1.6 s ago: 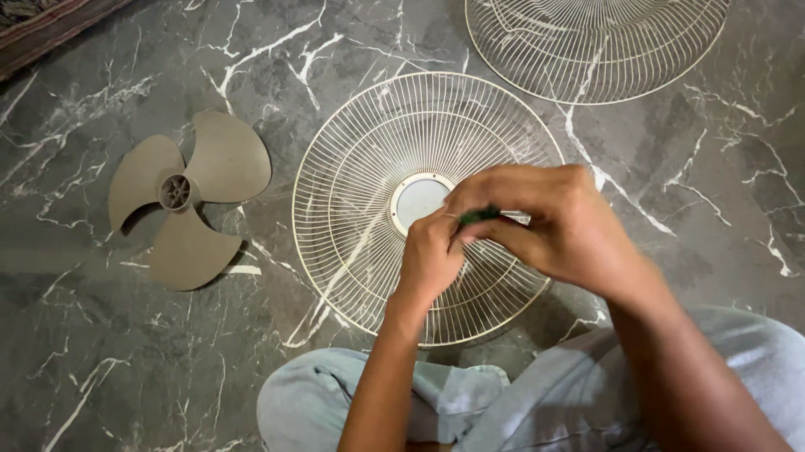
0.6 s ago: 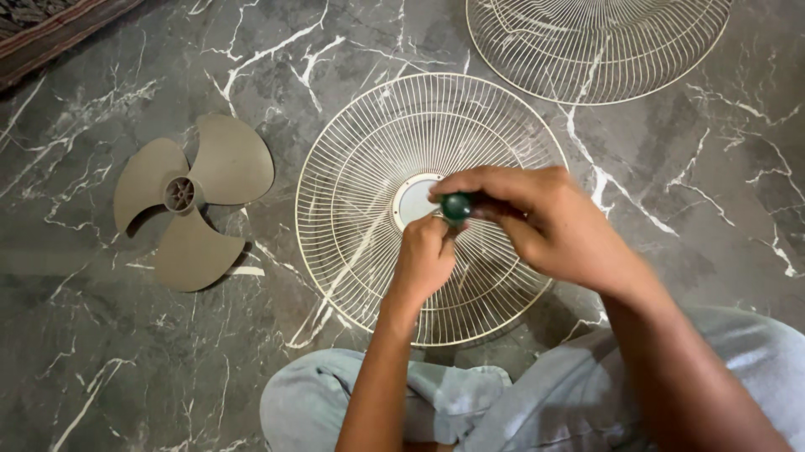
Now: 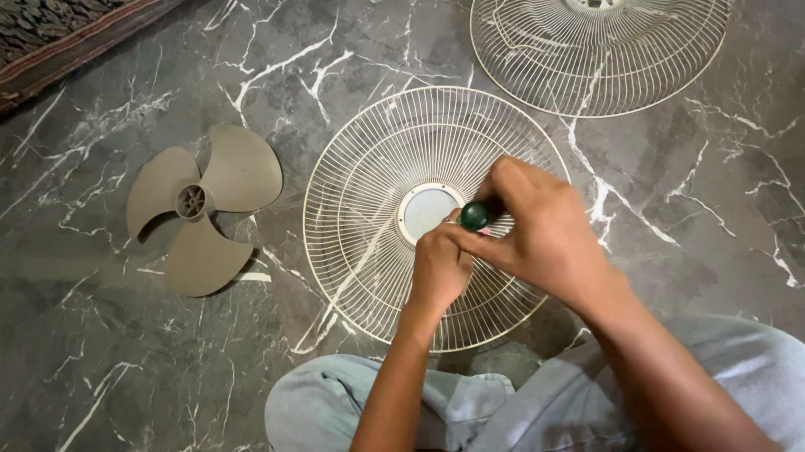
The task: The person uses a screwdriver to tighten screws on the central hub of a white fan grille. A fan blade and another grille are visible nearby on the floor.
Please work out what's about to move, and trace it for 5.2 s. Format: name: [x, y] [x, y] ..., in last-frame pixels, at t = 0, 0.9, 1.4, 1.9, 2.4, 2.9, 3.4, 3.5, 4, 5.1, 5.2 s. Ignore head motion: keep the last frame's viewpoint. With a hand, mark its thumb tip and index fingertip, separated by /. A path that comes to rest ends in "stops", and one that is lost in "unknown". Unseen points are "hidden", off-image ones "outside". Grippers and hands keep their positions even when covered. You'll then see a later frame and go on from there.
green-handled screwdriver with yellow shaft: [473, 217] [517, 256] [462, 231] [507, 230] [491, 241] [492, 254] [490, 255] [496, 239] [498, 241] [504, 222] [509, 219]
left hand: [471, 241]/[474, 227] [489, 261]/[483, 250] [474, 238]/[469, 227] [483, 237]/[477, 225] [482, 238]/[475, 233] [511, 258]/[492, 246] [498, 232]/[493, 238] [486, 220]/[489, 226] [502, 221]/[493, 235] [495, 225]/[496, 214] [495, 223]/[501, 209]
right hand: [458, 234]/[479, 198] [508, 332]/[493, 306] [449, 243]/[465, 263] [465, 224]/[473, 243] [483, 214]/[476, 253] [448, 269]/[481, 286] [447, 266]/[446, 263] [440, 234]/[450, 241] [500, 213]/[481, 254] [541, 170]/[517, 209] [542, 164]/[521, 206]

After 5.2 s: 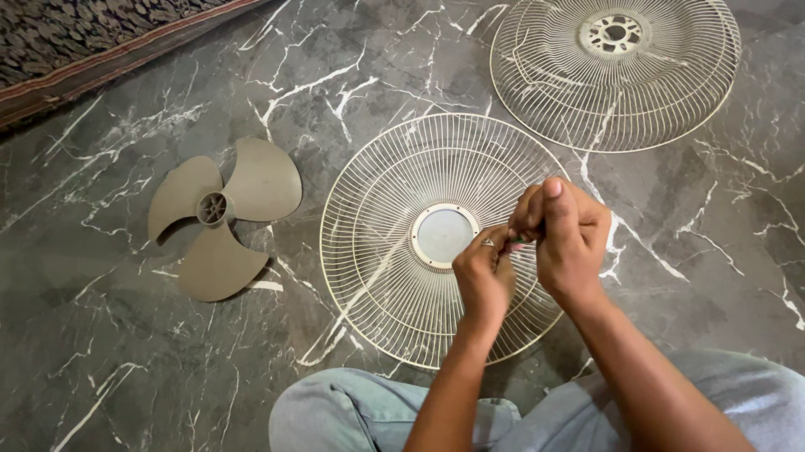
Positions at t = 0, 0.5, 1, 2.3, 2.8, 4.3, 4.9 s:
green-handled screwdriver with yellow shaft: [522, 239] [520, 262] [507, 231] [513, 242] [515, 258] [500, 282] [514, 273]
left hand: [506, 244]/[513, 230] [490, 264]/[496, 266] [484, 253]/[488, 249] [486, 267]/[483, 251] [495, 274]/[486, 270] [492, 285]/[483, 263] [490, 284]/[477, 279]
right hand: [557, 185]/[536, 225] [488, 283]/[501, 294] [490, 230]/[489, 244] [459, 245]/[473, 256] [478, 275]/[483, 281] [478, 323]/[486, 306] [484, 312]/[487, 297]

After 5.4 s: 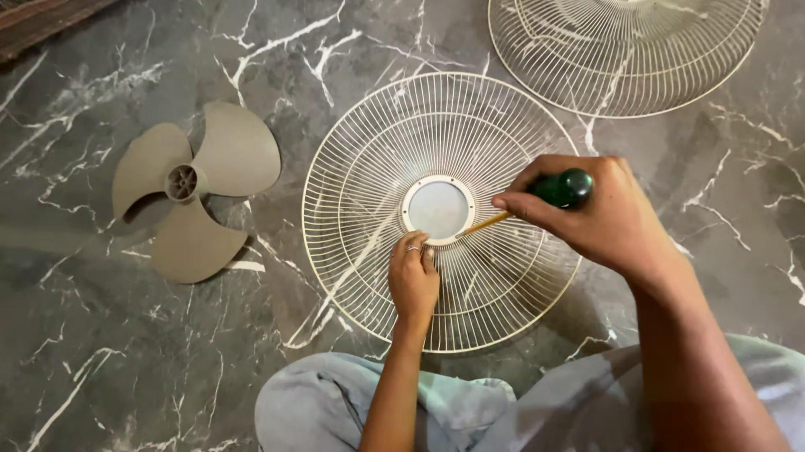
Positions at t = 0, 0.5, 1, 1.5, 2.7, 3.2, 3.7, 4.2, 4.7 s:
green-handled screwdriver with yellow shaft: [535, 195] [604, 168] [585, 176] [583, 173] [572, 183] [565, 187] [551, 193] [549, 204] [551, 220]
left hand: [430, 250]/[425, 235] [468, 242]/[462, 236] [456, 246]/[456, 241] [463, 246]/[458, 232] [477, 253]/[466, 254] [488, 247]/[475, 244] [436, 267]/[437, 257] [467, 260]/[462, 258] [471, 251]/[465, 247]
right hand: [502, 204]/[511, 198] [600, 136]/[610, 137] [576, 145]/[594, 142] [577, 143]/[592, 141] [556, 160]/[573, 153] [550, 163]/[568, 156] [533, 176]/[548, 167] [517, 195]/[533, 185] [525, 204]/[534, 198]

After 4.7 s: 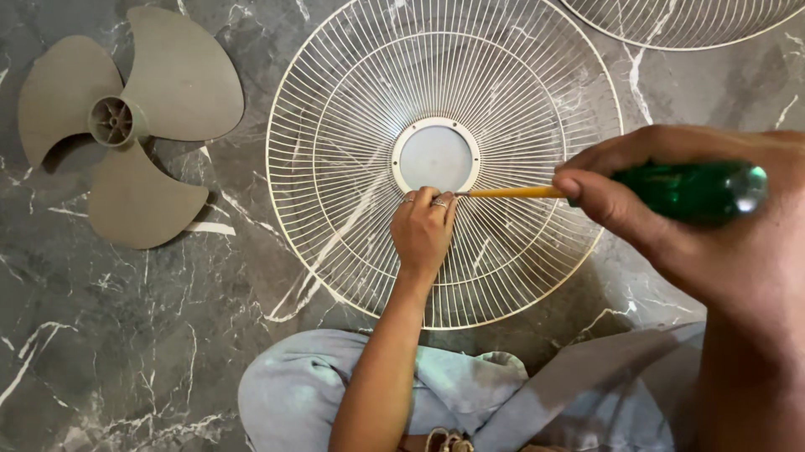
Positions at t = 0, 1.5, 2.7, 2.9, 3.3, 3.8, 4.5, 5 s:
green-handled screwdriver with yellow shaft: [597, 191] [567, 202] [533, 225] [536, 217] [501, 208] [498, 225] [501, 250] [504, 268]
left hand: [457, 200]/[449, 195] [459, 201]/[451, 195] [477, 209]/[484, 182] [487, 221]/[485, 213] [467, 216]/[481, 208] [483, 222]/[489, 212] [504, 246]/[500, 217] [464, 233]/[481, 209]
right hand: [563, 167]/[574, 157] [539, 191]/[553, 180] [487, 212]/[509, 202] [482, 199]/[505, 195] [513, 272]/[500, 195] [486, 249]/[530, 198] [521, 341]/[503, 299] [518, 313]/[491, 241]

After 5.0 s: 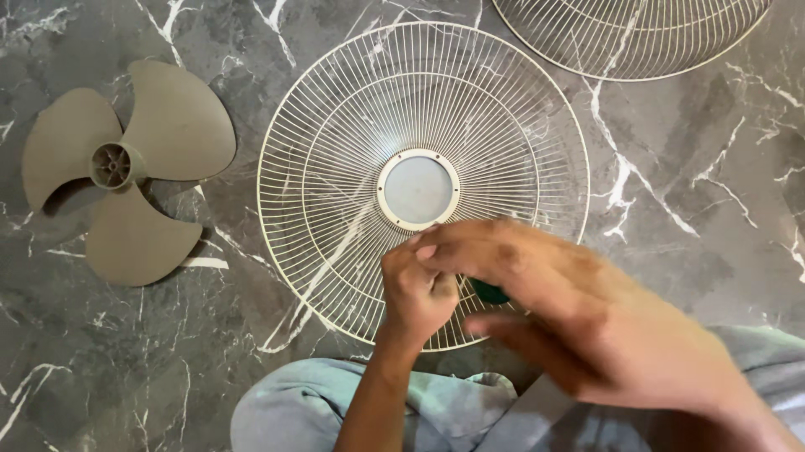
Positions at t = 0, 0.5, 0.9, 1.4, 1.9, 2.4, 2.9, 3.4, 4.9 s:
green-handled screwdriver with yellow shaft: [484, 288] [489, 276] [492, 268] [488, 256] [482, 257] [477, 263] [477, 257] [421, 328] [440, 324]
left hand: [448, 255]/[462, 233] [464, 251]/[482, 227] [475, 264]/[461, 246] [466, 259]/[469, 235] [464, 265]/[470, 247] [479, 268]/[475, 236] [482, 267]/[468, 240] [446, 293]/[441, 261] [450, 252]/[455, 236]
right hand: [496, 330]/[467, 264] [499, 321]/[484, 304] [452, 309]/[475, 235] [466, 294]/[525, 239] [460, 282]/[516, 228] [461, 304]/[494, 247] [443, 301]/[490, 243] [438, 384]/[414, 343] [453, 379]/[415, 356]

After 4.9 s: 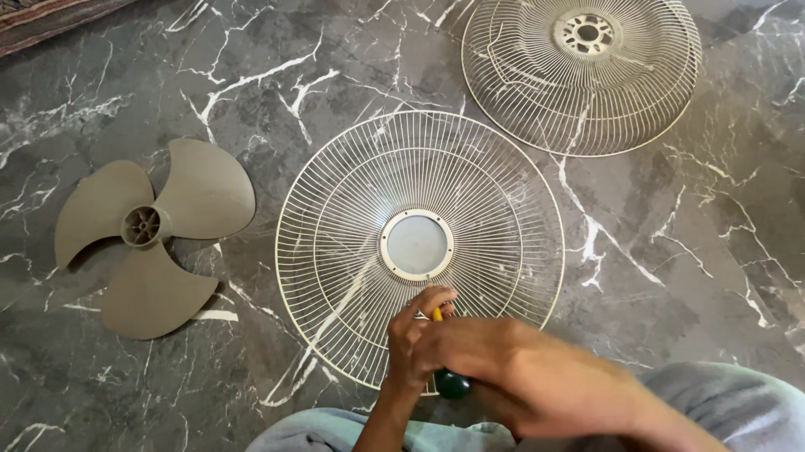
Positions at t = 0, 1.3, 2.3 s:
green-handled screwdriver with yellow shaft: [445, 364] [564, 207] [546, 187]
left hand: [449, 307]/[452, 292] [433, 305]/[418, 275] [465, 333]/[454, 293]
right hand: [462, 399]/[429, 374] [603, 159]/[612, 175] [580, 213]/[579, 206]

